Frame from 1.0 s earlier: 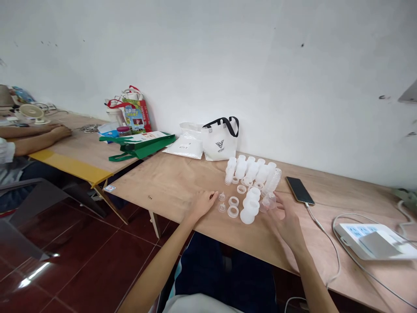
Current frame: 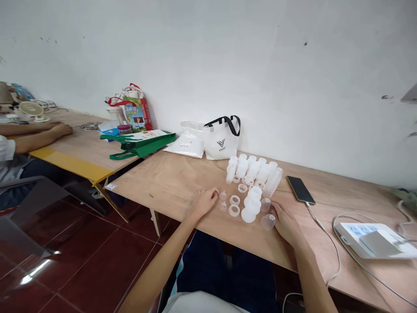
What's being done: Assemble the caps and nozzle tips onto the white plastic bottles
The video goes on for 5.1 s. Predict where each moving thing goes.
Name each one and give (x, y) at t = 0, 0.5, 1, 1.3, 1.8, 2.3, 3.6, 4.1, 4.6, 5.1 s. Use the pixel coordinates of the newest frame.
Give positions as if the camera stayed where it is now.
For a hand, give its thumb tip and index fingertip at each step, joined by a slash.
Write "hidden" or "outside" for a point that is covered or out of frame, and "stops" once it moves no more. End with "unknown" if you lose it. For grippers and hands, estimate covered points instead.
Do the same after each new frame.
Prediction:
white plastic bottle: (250, 210) (250, 210) (250, 210) (250, 210) (250, 210) (251, 209) (254, 206) (257, 204) stops
left hand: (215, 194)/(218, 195) (215, 194)/(218, 195) (214, 194)/(217, 193) (216, 204)/(221, 202) (228, 214)/(235, 207) (233, 211)/(237, 206) (233, 208)/(237, 206) (230, 203)/(234, 203) (229, 205)/(234, 202) (231, 208)/(232, 209)
right hand: (273, 210)/(267, 202) (271, 210)/(265, 204) (271, 210)/(266, 204) (273, 210)/(266, 203) (258, 208)/(258, 199) (248, 208)/(248, 200) (250, 205)/(255, 199) (267, 204)/(267, 196) (266, 205)/(263, 198) (274, 207)/(270, 200)

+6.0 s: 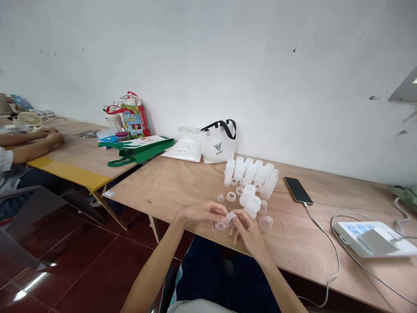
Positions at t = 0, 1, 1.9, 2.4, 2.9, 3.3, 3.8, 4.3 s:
white screw ring collar: (231, 218) (229, 213) (232, 211) stops
clear silicone nozzle tip: (221, 224) (220, 198) (228, 208) (231, 208) (231, 210) stops
left hand: (228, 222)/(229, 221) (224, 198)/(229, 197) (237, 209)/(232, 207) (237, 207)/(230, 206) (238, 211)/(238, 208) (236, 206)/(234, 210) (236, 207)/(235, 210) (239, 210)/(237, 208)
right hand: (233, 216)/(229, 216) (230, 216)/(232, 216) (231, 215)/(232, 214) (234, 214)/(235, 206) stops

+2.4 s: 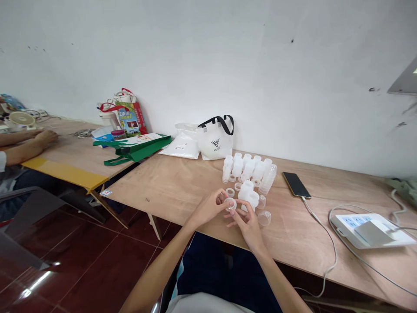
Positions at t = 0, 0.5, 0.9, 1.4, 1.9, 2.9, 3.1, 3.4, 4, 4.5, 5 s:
white screw ring collar: (230, 205) (230, 205) (231, 207) (231, 207) (231, 208) (234, 212) (233, 213) (233, 214) (234, 211) (237, 208) (233, 210)
clear silicone nozzle tip: (229, 204) (229, 205) (231, 207) (230, 207) (231, 208) (233, 212) (232, 213) (233, 214) (234, 211) (237, 209) (233, 210)
left hand: (234, 203)/(228, 202) (236, 207)/(236, 204) (234, 202)/(232, 205) (234, 203)/(233, 205) (237, 206)/(235, 204) (238, 208)/(237, 211) (237, 211)/(234, 213) (236, 213)/(232, 214) (237, 215)/(236, 212) (238, 208)/(237, 209) (234, 208)/(234, 211)

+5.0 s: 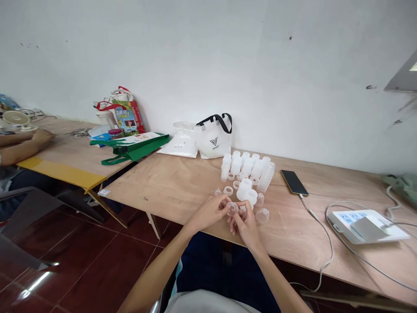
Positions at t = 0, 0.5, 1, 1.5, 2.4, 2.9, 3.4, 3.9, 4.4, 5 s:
white screw ring collar: (232, 209) (231, 208) (232, 209) (234, 209) (231, 210) (233, 207) (231, 208) (231, 206) (230, 204) (225, 191)
clear silicone nozzle tip: (232, 209) (231, 209) (232, 209) (234, 209) (231, 209) (233, 207) (231, 208) (231, 205) (230, 204) (222, 190)
left hand: (233, 206)/(233, 210) (231, 208)/(232, 210) (231, 210)/(230, 210) (232, 207)/(232, 210) (232, 206)/(232, 210) (233, 203)/(233, 205) (234, 204)/(235, 207) (230, 201)/(232, 204) (235, 203)/(237, 203) (223, 191)/(228, 183)
right hand: (231, 209)/(236, 209) (231, 209)/(235, 210) (231, 211)/(235, 211) (231, 210)/(236, 211) (230, 209)/(231, 209) (233, 207)/(231, 201) unknown

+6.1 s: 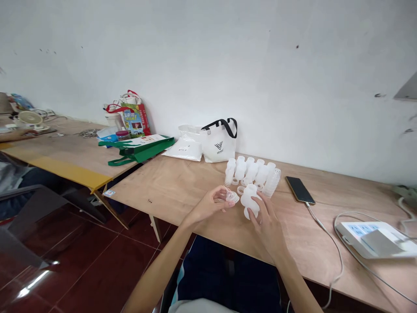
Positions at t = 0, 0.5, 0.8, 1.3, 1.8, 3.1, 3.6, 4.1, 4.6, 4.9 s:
white plastic bottle: (251, 208) (248, 209) (241, 210) (245, 214) (241, 219) (243, 222) (249, 216) (249, 219) (253, 214) (252, 216)
white screw ring collar: (233, 198) (236, 202) (233, 198) (226, 190) (230, 205) (233, 204) (232, 202) (235, 204) (240, 200) (240, 202)
clear silicone nozzle tip: (230, 197) (233, 201) (231, 196) (223, 187) (227, 202) (229, 199) (228, 198) (231, 200) (236, 197) (236, 198)
left hand: (236, 204)/(232, 198) (241, 209)/(238, 200) (239, 206)/(237, 197) (231, 194)/(227, 190) (241, 210)/(228, 202) (240, 207)/(238, 199) (241, 209)/(237, 200) (238, 211)/(239, 199) (244, 210)/(241, 194) (241, 206)/(239, 188)
right hand: (252, 209)/(250, 198) (248, 209)/(245, 199) (239, 215)/(245, 197) (238, 216)/(244, 200) (238, 219)/(237, 204) (238, 218)/(237, 207) (242, 217)/(243, 204) (244, 217)/(242, 207) (246, 214)/(247, 203) (246, 215)/(246, 204)

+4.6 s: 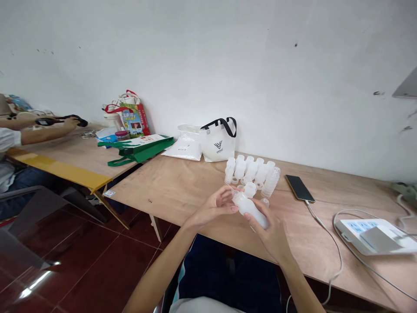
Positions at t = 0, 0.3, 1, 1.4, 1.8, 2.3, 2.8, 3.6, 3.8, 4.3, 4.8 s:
clear dome cap: (269, 220) (269, 220) (269, 220) (269, 220) (269, 220) (269, 220) (269, 220) (269, 220) (258, 225) (231, 201) (229, 195)
white plastic bottle: (252, 213) (251, 215) (252, 214) (251, 222) (251, 224) (251, 215) (262, 210) (277, 204) (270, 208) (273, 210) (265, 214)
white screw ring collar: (239, 199) (239, 201) (238, 200) (238, 202) (240, 201) (237, 200) (252, 195) (270, 190) (262, 193) (260, 194) (247, 200)
clear silicone nozzle tip: (235, 196) (235, 197) (234, 197) (234, 198) (236, 195) (234, 195) (249, 190) (268, 184) (260, 187) (256, 188) (241, 195)
left hand: (243, 209)/(241, 193) (240, 205)/(238, 187) (242, 201)/(236, 193) (244, 211)/(248, 195) (244, 210)/(245, 195) (245, 208)/(242, 196) (232, 190)/(244, 192) (260, 235)/(262, 215) (260, 236)/(262, 215) (236, 196)/(235, 195) (232, 188)/(230, 190)
right hand: (246, 213)/(247, 202) (246, 214)/(245, 203) (245, 214)/(246, 203) (249, 213)/(240, 206) (252, 209)/(236, 210) (245, 213)/(243, 202) unknown

